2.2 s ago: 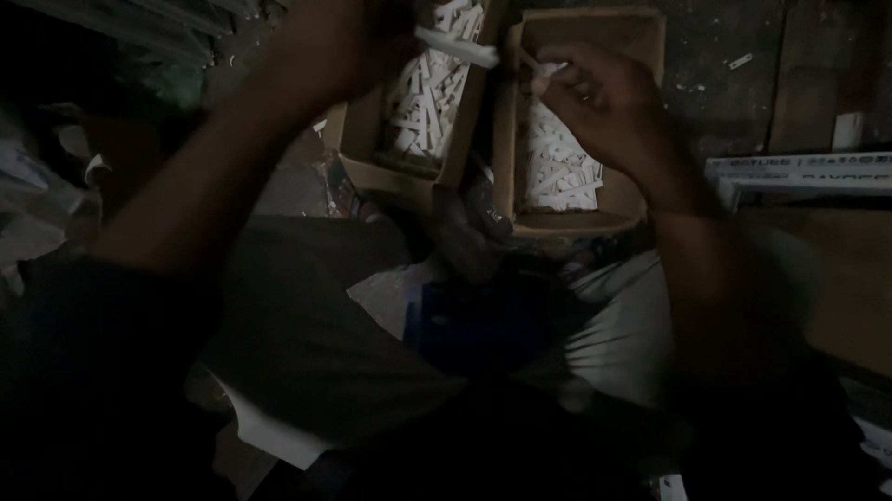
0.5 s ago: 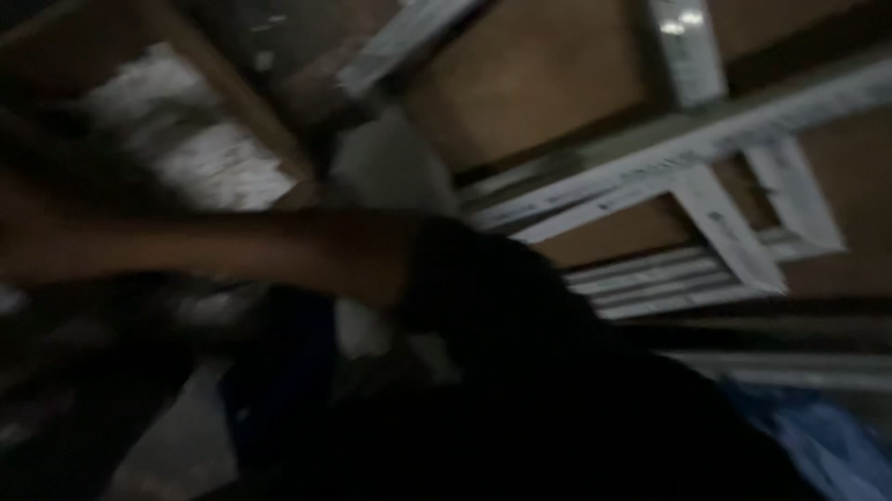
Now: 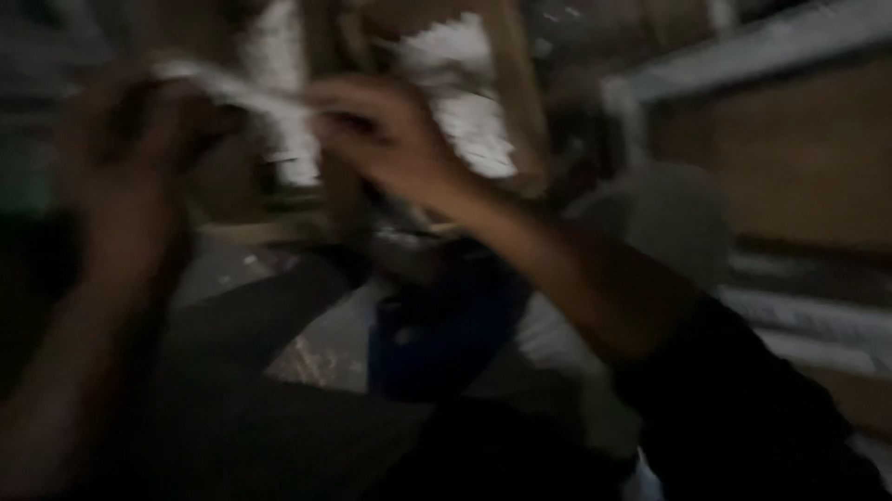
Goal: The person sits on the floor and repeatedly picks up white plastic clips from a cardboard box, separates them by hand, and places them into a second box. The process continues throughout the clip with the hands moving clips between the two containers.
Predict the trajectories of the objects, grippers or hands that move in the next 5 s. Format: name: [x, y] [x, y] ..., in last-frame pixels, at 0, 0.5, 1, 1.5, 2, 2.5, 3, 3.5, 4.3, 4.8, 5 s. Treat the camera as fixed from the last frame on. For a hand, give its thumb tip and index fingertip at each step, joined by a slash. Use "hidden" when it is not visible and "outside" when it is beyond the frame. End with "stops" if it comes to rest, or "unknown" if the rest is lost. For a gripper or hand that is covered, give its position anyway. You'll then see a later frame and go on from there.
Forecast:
white plastic clip: [240, 92] [290, 89] [291, 86] [301, 86] [303, 85] [294, 75] [296, 69] [293, 83] [305, 81] [296, 84] [282, 73]
left hand: [165, 93]/[166, 59] [232, 90]/[222, 56] [247, 76]/[232, 30] [264, 73]/[246, 25] [266, 74]/[240, 30] [278, 78]/[230, 16] [272, 76]/[236, 22] [254, 70]/[233, 34] [266, 73]/[244, 25] [260, 75]/[236, 30] [242, 65]/[218, 25]
right hand: [315, 131]/[296, 97] [343, 130]/[329, 103] [342, 149]/[334, 119] [347, 140]/[339, 110] [348, 133]/[346, 100] [346, 126]/[338, 94] [345, 118]/[347, 89] [336, 135]/[335, 102] [345, 129]/[345, 99] [342, 129]/[337, 96] [342, 130]/[331, 86]

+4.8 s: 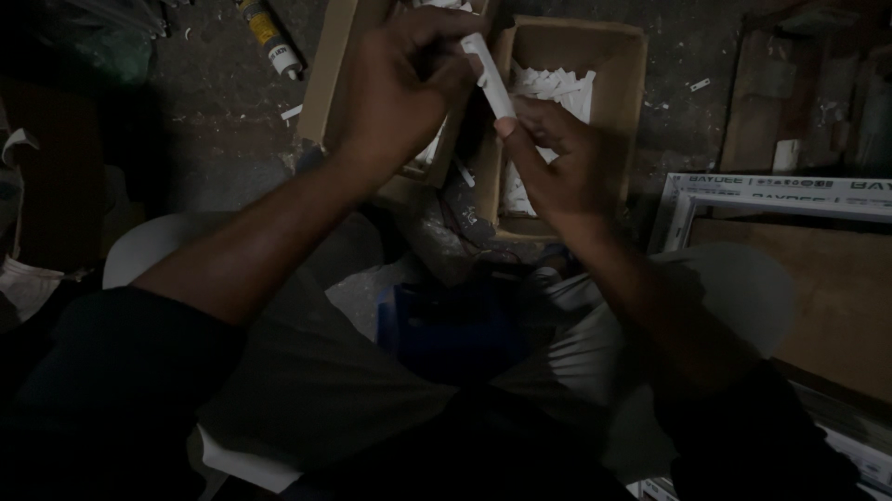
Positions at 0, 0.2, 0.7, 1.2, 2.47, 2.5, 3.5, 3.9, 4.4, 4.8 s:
white plastic clip: [489, 77] [483, 64] [498, 69] [492, 63] [502, 94] [502, 94] [533, 116] [516, 100] [517, 107] [504, 76]
left hand: [474, 59]/[476, 19] [465, 46]/[465, 10] [476, 64]/[466, 36] [465, 52]/[475, 16] [492, 96]/[481, 64] [492, 96]/[481, 65] [507, 110]/[507, 75] [496, 101]/[509, 71] [504, 106]/[516, 84] [484, 63]/[490, 44]
right hand: [502, 125]/[504, 98] [500, 126]/[505, 89] [532, 97]/[529, 75] [524, 95]/[527, 70] [501, 119]/[508, 90] [501, 118]/[509, 90] [513, 113]/[538, 91] [518, 116]/[517, 100] [519, 127]/[524, 111] [529, 106]/[514, 103]

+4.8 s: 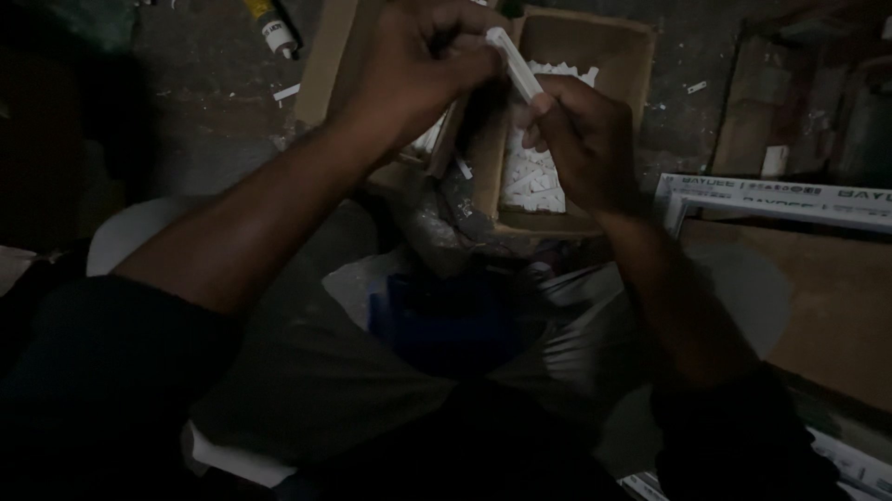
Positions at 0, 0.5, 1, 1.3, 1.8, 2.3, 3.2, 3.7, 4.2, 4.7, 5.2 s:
white plastic clip: [516, 65] [510, 65] [519, 73] [523, 123] [538, 108] [497, 110] hidden hidden hidden hidden hidden
white pronged clip base: hidden hidden hidden hidden [554, 82] [629, 55] hidden hidden hidden hidden hidden
left hand: [497, 50]/[503, 31] [492, 51]/[501, 32] [495, 47]/[506, 16] [512, 92]/[527, 67] [514, 90]/[534, 62] [472, 107]/[484, 80] [429, 85]/[427, 43] [417, 70]/[410, 78] [427, 44]/[422, 30] [504, 119]/[504, 90] [505, 125]/[495, 107]
right hand: [539, 99]/[522, 95] [530, 97]/[518, 83] [543, 89]/[533, 70] [546, 106]/[529, 99] [583, 76]/[562, 80] [717, 43]/[715, 44] [616, 89]/[646, 59] [571, 101]/[589, 68] [567, 88]/[584, 56] [527, 101]/[510, 115] [535, 104]/[525, 124]

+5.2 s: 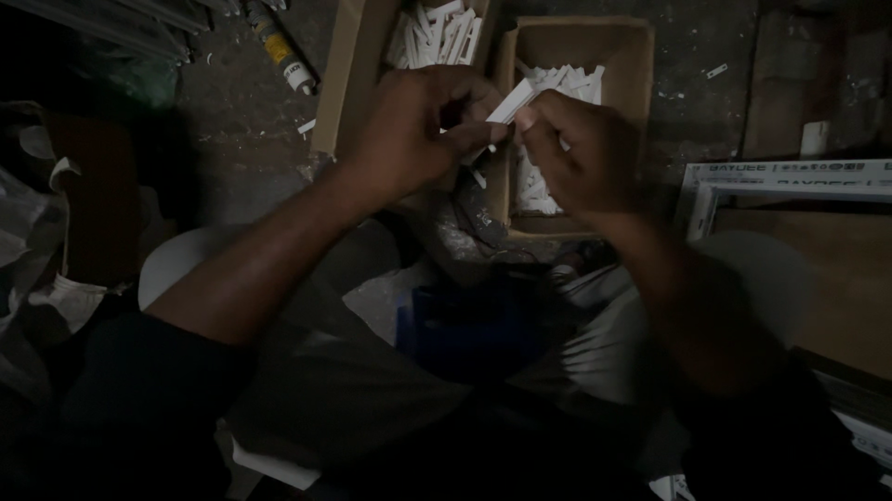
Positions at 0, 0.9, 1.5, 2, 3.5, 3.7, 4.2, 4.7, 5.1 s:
white plastic clip: [510, 103] [521, 81] [517, 108] [515, 105] [523, 90] [520, 83] [512, 78] [515, 77] [520, 105]
left hand: [498, 134]/[487, 118] [475, 108]/[486, 88] [494, 150]/[496, 119] [487, 155]/[481, 128] [512, 128]/[506, 101] [501, 116]/[494, 91] [494, 104]/[476, 75] [494, 102]/[481, 73] [489, 112]/[486, 79]
right hand: [525, 111]/[520, 131] [570, 68]/[562, 56] [561, 87]/[548, 66] [549, 82]/[540, 60] [550, 82]/[556, 43] [547, 86]/[561, 39] [549, 88]/[568, 57] [553, 85]/[571, 64] [562, 81]/[572, 55]

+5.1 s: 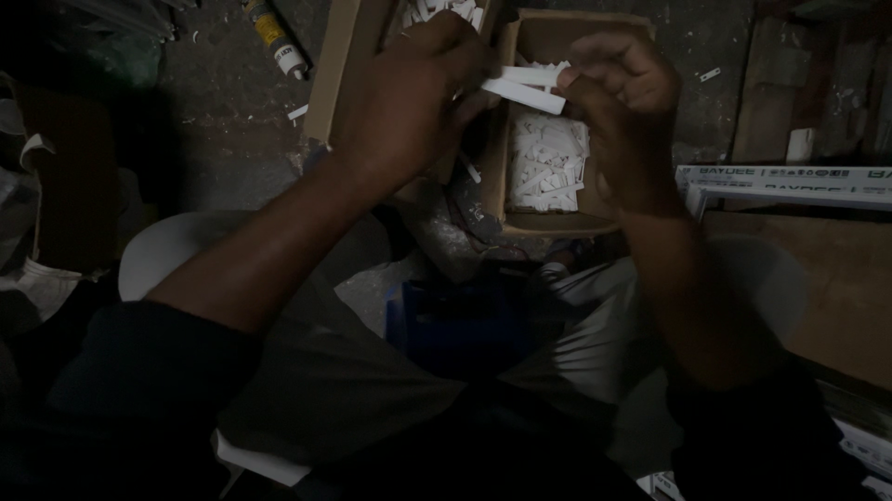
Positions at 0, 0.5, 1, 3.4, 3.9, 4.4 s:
white plastic clip: [524, 96] [542, 132] [500, 96] hidden hidden hidden
white pronged clip base: [531, 75] [586, 33] hidden hidden hidden hidden
left hand: [492, 102]/[491, 67] [483, 113]/[499, 97] [461, 110]/[460, 82] [423, 59]/outside [459, 55]/outside [451, 40]/outside
right hand: [567, 73]/[578, 47] [655, 37]/[647, 36] [631, 56]/[633, 39] unknown

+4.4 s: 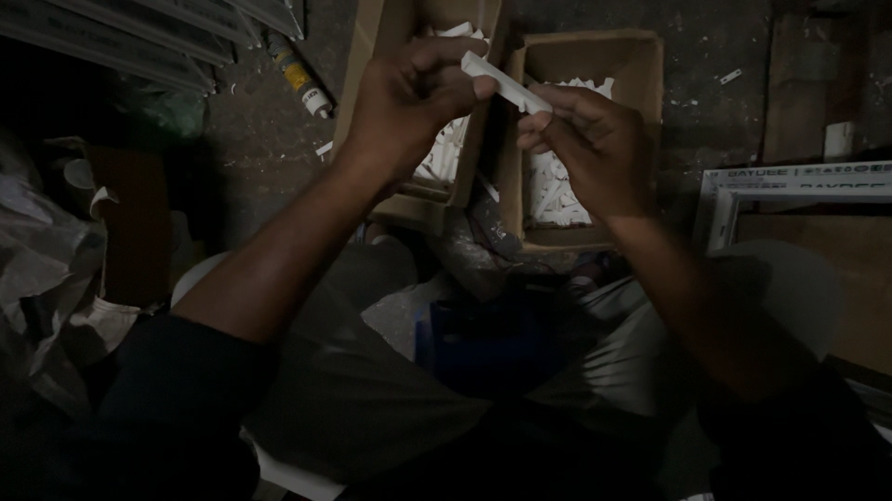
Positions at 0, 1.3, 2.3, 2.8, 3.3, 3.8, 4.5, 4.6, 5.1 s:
white plastic clip: [506, 85] [520, 145] [543, 135] [490, 163] [516, 141] [542, 118] hidden hidden hidden
white pronged clip base: hidden hidden [604, 85] [664, 96] hidden hidden hidden hidden hidden
left hand: [485, 89]/[483, 51] [509, 124]/[531, 92] [497, 165]/[500, 140] [489, 170]/[518, 138] [440, 174]/[445, 145] [501, 123]/[490, 92] [421, 121]/[415, 103] [427, 131]/[420, 103] [428, 95]/[423, 79]
right hand: [541, 116]/[531, 90] [541, 117]/[531, 110] [654, 45]/[640, 39] [718, 57]/[707, 49] [643, 86]/[650, 67] [564, 144]/[558, 120] [593, 107]/[610, 75] [584, 116]/[605, 89] [573, 111]/[584, 78]

